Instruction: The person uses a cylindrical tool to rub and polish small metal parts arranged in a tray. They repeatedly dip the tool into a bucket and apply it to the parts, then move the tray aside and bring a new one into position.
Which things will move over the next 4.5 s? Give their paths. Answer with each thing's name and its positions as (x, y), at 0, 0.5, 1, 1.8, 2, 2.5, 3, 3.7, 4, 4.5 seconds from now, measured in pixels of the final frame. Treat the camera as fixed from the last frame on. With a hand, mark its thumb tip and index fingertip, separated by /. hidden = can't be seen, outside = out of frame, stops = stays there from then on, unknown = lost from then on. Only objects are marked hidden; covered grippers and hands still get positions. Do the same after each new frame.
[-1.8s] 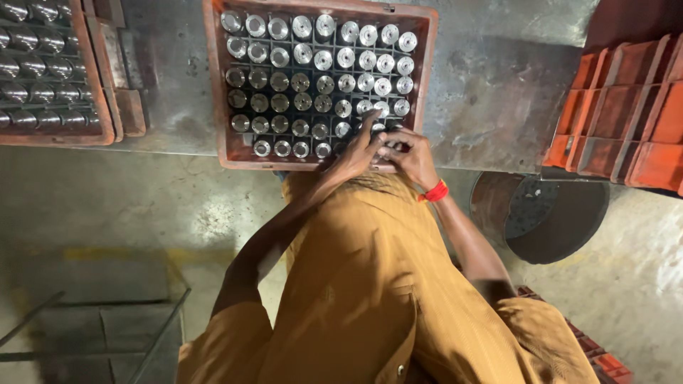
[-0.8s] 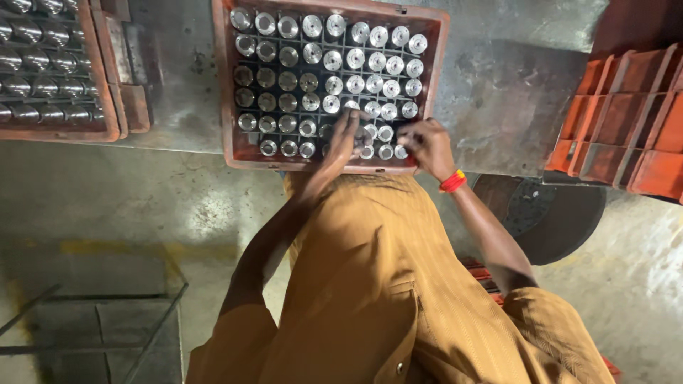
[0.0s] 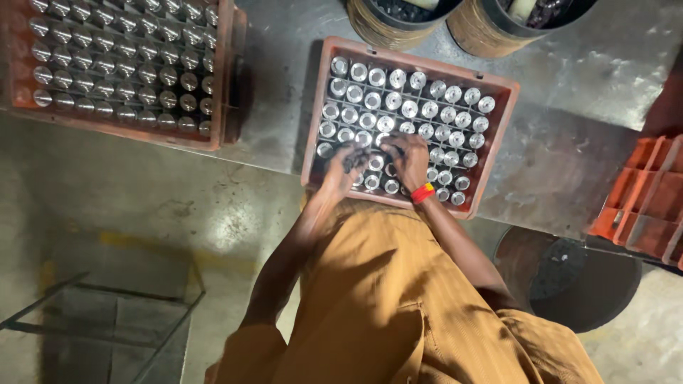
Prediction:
left hand: (349, 146)/(357, 145) (377, 153)/(377, 138) (350, 138)/(361, 138) (360, 125)/(369, 127) (365, 123)/(377, 121) (359, 120)/(367, 130) (379, 133)/(383, 125) (371, 140)/(380, 141) (387, 150)/(387, 146) (372, 146)/(373, 145)
right hand: (383, 144)/(388, 140) (382, 155)/(377, 154) (393, 126)/(396, 124) (397, 101)/(402, 97) (403, 101)/(403, 93) (404, 86)/(408, 82) (391, 133)/(385, 124) (399, 143)/(402, 139) (396, 151)/(393, 145) (402, 128)/(406, 126)

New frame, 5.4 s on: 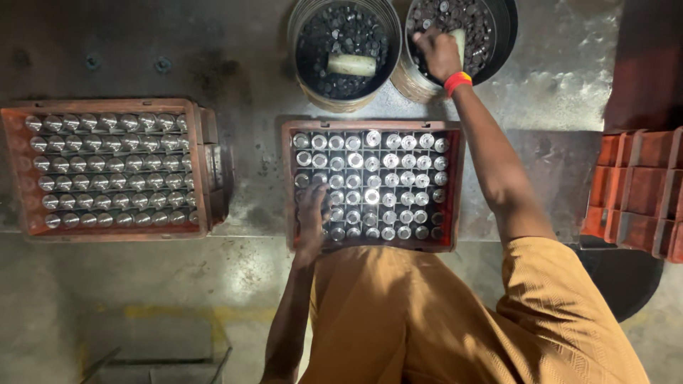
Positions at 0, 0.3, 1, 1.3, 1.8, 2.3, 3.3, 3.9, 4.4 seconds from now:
handful of small dark discs: hidden (441, 33) (369, 186) (360, 207) (340, 206) (355, 211) (352, 208) (354, 216) (381, 212)
left hand: (323, 186)/(327, 184) (323, 189)/(326, 186) (358, 177)/(375, 168) (358, 183)/(373, 179) (334, 188)/(346, 184) (354, 191)/(358, 177) (351, 191)/(358, 192) (347, 203)/(357, 203) (374, 193)/(377, 192)
right hand: (407, 26)/(415, 34) (428, 10)/(432, 13) (359, 181)/(358, 181) (362, 195)/(363, 191) (375, 161)/(378, 159) (363, 192)/(358, 185) (374, 182)/(370, 168) (393, 202)/(395, 197) (390, 200)/(387, 189)

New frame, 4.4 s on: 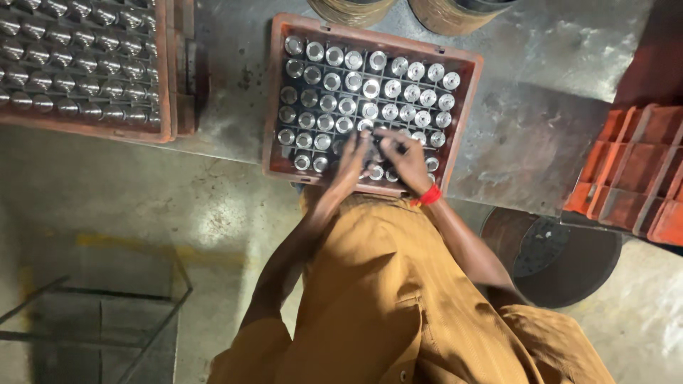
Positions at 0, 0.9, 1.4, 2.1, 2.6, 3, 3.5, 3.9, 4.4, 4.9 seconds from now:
handful of small dark discs: (368, 156) (348, 157) (325, 148) (342, 148) (333, 155) (344, 156) (357, 157) (361, 152) (365, 147) (363, 145)
left hand: (364, 132)/(368, 134) (356, 134)/(360, 131) (321, 128)/(333, 133) (342, 127)/(343, 130) (330, 132)/(336, 133) (364, 141)/(364, 128) (358, 139)/(360, 142) (384, 140)/(390, 134) (366, 133)/(371, 134) (388, 138)/(389, 119)
right hand: (380, 141)/(380, 129) (401, 107)/(402, 104) (401, 99)/(407, 97) (371, 122)/(372, 116) (396, 63)/(403, 60) (368, 152)/(367, 142) (400, 141)/(403, 139) (390, 147)/(386, 138) (405, 114)/(412, 110) (388, 151)/(386, 133)

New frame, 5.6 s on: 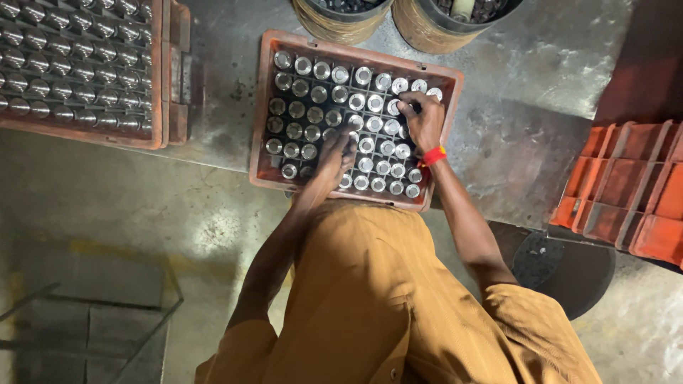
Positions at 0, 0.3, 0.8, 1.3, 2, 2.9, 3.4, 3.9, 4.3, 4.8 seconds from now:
handful of small dark discs: (349, 149) (361, 154) (347, 155) (367, 164) (360, 160) hidden hidden hidden hidden hidden
handful of small dark discs: hidden hidden hidden hidden hidden hidden hidden hidden outside (377, 112)
left hand: (349, 133)/(356, 127) (367, 137)/(373, 131) (347, 134)/(352, 139) (371, 143)/(379, 136) (334, 125)/(371, 117) (312, 154)/(310, 141) (308, 156)/(302, 151) (304, 155)/(299, 152) (308, 157)/(303, 153) (329, 142)/(339, 137)
right hand: (399, 104)/(402, 96) (377, 133)/(376, 125) (399, 81)/(404, 75) (393, 156)/(393, 150) (390, 156)/(391, 146) (413, 117)/(414, 115) outside outside outside (385, 104)/(374, 108)

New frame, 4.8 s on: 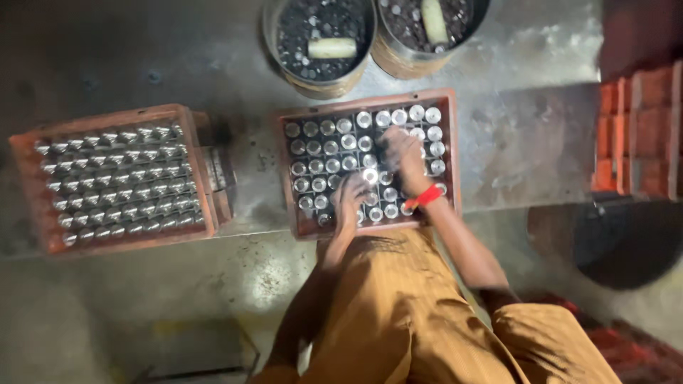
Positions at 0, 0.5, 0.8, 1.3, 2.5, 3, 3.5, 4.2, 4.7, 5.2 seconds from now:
handful of small dark discs: (385, 146) (387, 178) (380, 185) (383, 183) (382, 176) (380, 183) (384, 181) (384, 182) (399, 177) (390, 192)
left hand: (351, 182)/(358, 173) (378, 165)/(391, 164) (371, 170)/(380, 173) (378, 171)/(383, 165) (384, 166)/(382, 154) (372, 169)/(378, 167) (382, 168)/(385, 156) (378, 166)/(384, 169) (403, 173)/(405, 164) (389, 175)/(396, 180)
right hand: (390, 138)/(382, 144) (398, 158)/(397, 156) (426, 137)/(429, 128) (415, 129)/(417, 124) (405, 142)/(400, 141) (432, 117)/(436, 113) (429, 119)/(435, 114) (430, 128)/(433, 122) (405, 181)/(399, 172) (433, 143)/(438, 137)

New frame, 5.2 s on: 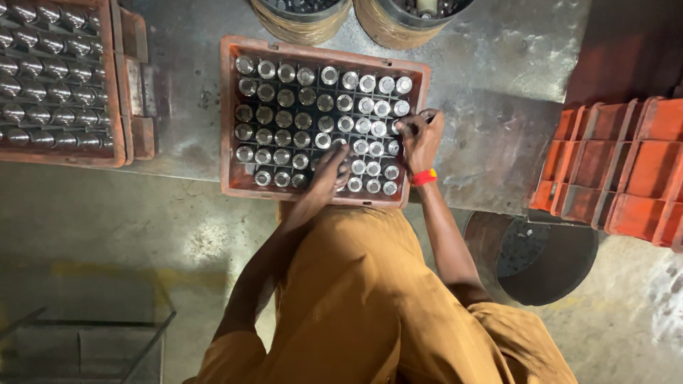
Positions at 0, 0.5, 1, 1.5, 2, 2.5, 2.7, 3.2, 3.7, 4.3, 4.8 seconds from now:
orange tray of flat-topped metal parts: (321, 123) (321, 123) (321, 123) (321, 123) (325, 132) (333, 140) (333, 142) (323, 120) (322, 112) stops
cream cylindrical tool: (427, 5) (427, 5) (427, 5) (427, 5) (427, 5) outside (455, 17) (409, 153) (391, 186) (385, 178) (414, 180)
left hand: (346, 150)/(352, 158) (363, 161)/(362, 149) (348, 156)/(355, 158) (372, 158)/(374, 144) (247, 104)/(240, 89) (252, 101)/(234, 106) (252, 101)/(233, 104) (240, 86)/(231, 92) (234, 95)/(225, 104) stops
right hand: (398, 127)/(405, 122) (367, 166)/(365, 160) (395, 146)/(401, 142) (400, 150)/(379, 151) outside outside (467, 26)/outside (431, 148)/(411, 136) (386, 191)/(400, 168) (381, 184)/(398, 164) (399, 188)/(412, 179)

